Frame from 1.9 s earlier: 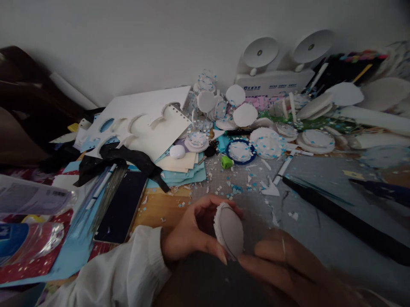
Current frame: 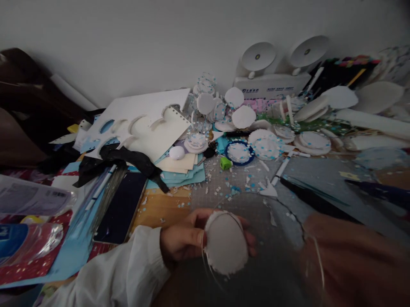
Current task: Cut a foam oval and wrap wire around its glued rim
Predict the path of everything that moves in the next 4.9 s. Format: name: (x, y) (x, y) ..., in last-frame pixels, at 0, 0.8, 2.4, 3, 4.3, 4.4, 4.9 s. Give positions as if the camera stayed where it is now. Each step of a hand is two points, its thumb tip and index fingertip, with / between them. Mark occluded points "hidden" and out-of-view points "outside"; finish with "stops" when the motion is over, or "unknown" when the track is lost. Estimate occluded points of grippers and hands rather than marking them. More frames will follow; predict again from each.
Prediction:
white foam oval: (225, 243) (222, 215) (236, 222) (249, 211) (251, 217) (251, 217) (248, 222)
thin wire: hidden (281, 220) (287, 234) (291, 226) (277, 217) (276, 216) (272, 222)
left hand: (203, 240)/(249, 224) (218, 231)/(229, 192) (225, 237)/(232, 218) (228, 232)/(221, 210) (222, 220)/(214, 219) (225, 228)/(214, 222) (213, 202)/(221, 196)

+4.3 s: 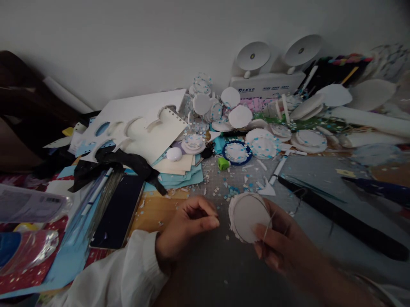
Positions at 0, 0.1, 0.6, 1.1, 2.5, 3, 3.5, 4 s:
white foam oval: (249, 218) (249, 218) (246, 223) (241, 231) (224, 231) (226, 236) (226, 235) (219, 225)
thin wire: (275, 217) (274, 217) (270, 222) (259, 228) (262, 206) (243, 225) (243, 224) hidden
left hand: (220, 222)/(212, 221) (223, 230)/(212, 225) (211, 204)/(219, 197) (216, 246)/(227, 201) (232, 275)/(225, 210) (232, 305)/(223, 214) (231, 299)/(224, 212) (210, 251)/(225, 202)

